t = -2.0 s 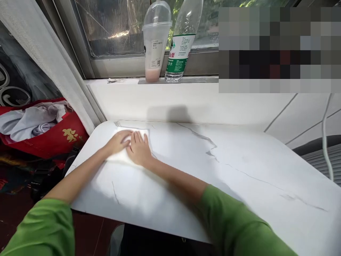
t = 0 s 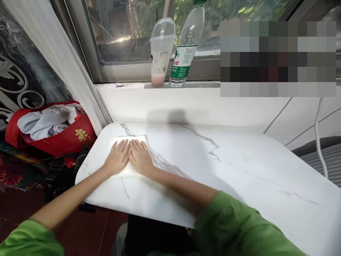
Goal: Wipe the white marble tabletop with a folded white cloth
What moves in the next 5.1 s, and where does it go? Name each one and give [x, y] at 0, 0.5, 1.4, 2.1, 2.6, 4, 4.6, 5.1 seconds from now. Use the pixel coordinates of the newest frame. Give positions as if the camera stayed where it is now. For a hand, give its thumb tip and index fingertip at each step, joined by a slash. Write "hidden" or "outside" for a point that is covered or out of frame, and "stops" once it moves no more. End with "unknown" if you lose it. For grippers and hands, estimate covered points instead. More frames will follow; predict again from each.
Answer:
folded white cloth: [128, 155] [158, 168] [206, 177] [200, 138] [219, 163] [281, 196] [266, 155] [252, 161]
left hand: [128, 154]/[131, 144] [159, 165]/[161, 152] [216, 176]/[210, 159] [202, 133]/[205, 128] [230, 159]/[226, 147] [298, 195]/[282, 172] [274, 152]/[267, 140] [259, 158]/[258, 148]
right hand: [130, 151]/[129, 141] [162, 162]/[155, 148] [216, 172]/[204, 156] [206, 132]/[197, 125] [230, 158]/[220, 145] [295, 189]/[273, 168] [272, 150]/[257, 138] [260, 158]/[252, 143]

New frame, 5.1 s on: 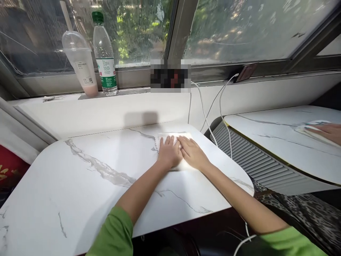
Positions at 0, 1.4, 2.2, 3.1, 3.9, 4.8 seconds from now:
folded white cloth: [178, 151] [139, 144] [135, 177] [122, 162] [84, 163] [51, 218]
left hand: [180, 147]/[179, 139] [142, 141]/[140, 134] [134, 167]/[136, 157] [121, 155]/[125, 147] [85, 154]/[91, 148] [48, 206]/[57, 185]
right hand: [181, 146]/[176, 136] [144, 138]/[139, 132] [138, 169]/[131, 156] [124, 157]/[123, 146] [83, 159]/[87, 145] [45, 212]/[52, 185]

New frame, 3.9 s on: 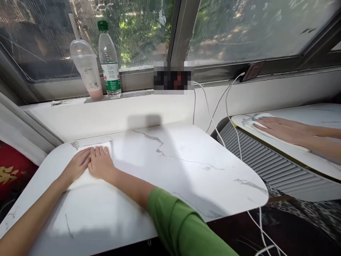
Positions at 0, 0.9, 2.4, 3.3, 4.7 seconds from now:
folded white cloth: [90, 165] [58, 220] [114, 206] [143, 155] [199, 184]
left hand: [91, 156]/[96, 150] [55, 208]/[64, 187] [116, 198]/[117, 177] [144, 152]/[144, 144] [208, 183]/[198, 165]
right hand: [89, 161]/[93, 148] [53, 214]/[59, 187] [118, 198]/[110, 180] [145, 147]/[138, 143] [201, 172]/[189, 160]

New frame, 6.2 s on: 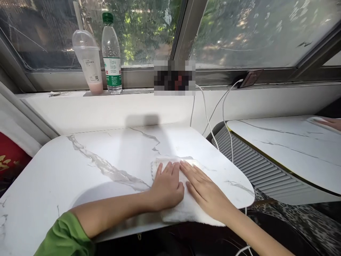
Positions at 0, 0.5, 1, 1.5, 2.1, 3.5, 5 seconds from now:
folded white cloth: [184, 190] [147, 141] [143, 193] [114, 160] [112, 156] [65, 162] [79, 161]
left hand: [182, 181]/[179, 164] [147, 136]/[147, 130] [144, 186]/[144, 168] [113, 156]/[115, 142] [111, 154]/[112, 144] [61, 154]/[66, 148] [78, 155]/[82, 147]
right hand: [185, 181]/[178, 164] [150, 137]/[147, 130] [146, 186]/[142, 168] [117, 152]/[114, 144] [115, 151]/[112, 145] [62, 160]/[64, 149] [79, 159]/[78, 151]

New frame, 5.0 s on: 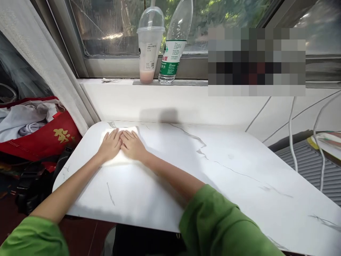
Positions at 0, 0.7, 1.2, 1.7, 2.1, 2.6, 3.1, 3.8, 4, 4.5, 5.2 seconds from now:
folded white cloth: [120, 145] [154, 143] [165, 147] [234, 208] [201, 143] [208, 151] [303, 210] [245, 143] [244, 153] [252, 204] [200, 135]
left hand: [121, 139]/[122, 132] [153, 138]/[153, 128] [165, 144]/[163, 133] [248, 219]/[232, 182] [209, 143]/[204, 131] [216, 153]/[214, 141] outside/[311, 199] [259, 148]/[253, 138] [257, 157]/[253, 144] [276, 229]/[270, 199] [206, 133]/[206, 124]
right hand: [122, 144]/[120, 136] [157, 136]/[150, 132] [172, 142]/[164, 136] [236, 199]/[226, 176] [208, 139]/[200, 132] [214, 149]/[207, 137] [313, 201]/[288, 177] [251, 138]/[240, 130] [253, 147]/[240, 136] [268, 202]/[249, 176] [207, 127]/[200, 124]

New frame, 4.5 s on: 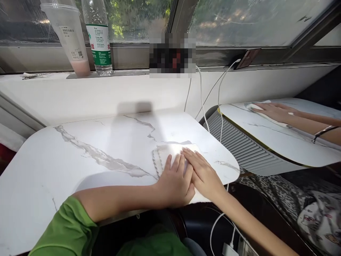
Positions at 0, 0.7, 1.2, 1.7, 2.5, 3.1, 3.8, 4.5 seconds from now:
folded white cloth: [181, 171] [149, 124] [150, 172] [144, 155] [123, 129] [116, 194] [94, 136] [30, 221]
left hand: [193, 184]/[190, 164] [151, 122]/[151, 115] [155, 174]/[150, 156] [142, 147]/[139, 136] [122, 125]/[122, 119] [115, 190]/[113, 165] [91, 128]/[92, 124] [29, 210]/[33, 186]
right hand: [189, 166]/[178, 150] [152, 117]/[148, 115] [153, 165]/[146, 149] [144, 147]/[137, 137] [127, 123]/[123, 118] [120, 187]/[111, 170] [91, 135]/[91, 127] [21, 230]/[22, 195]

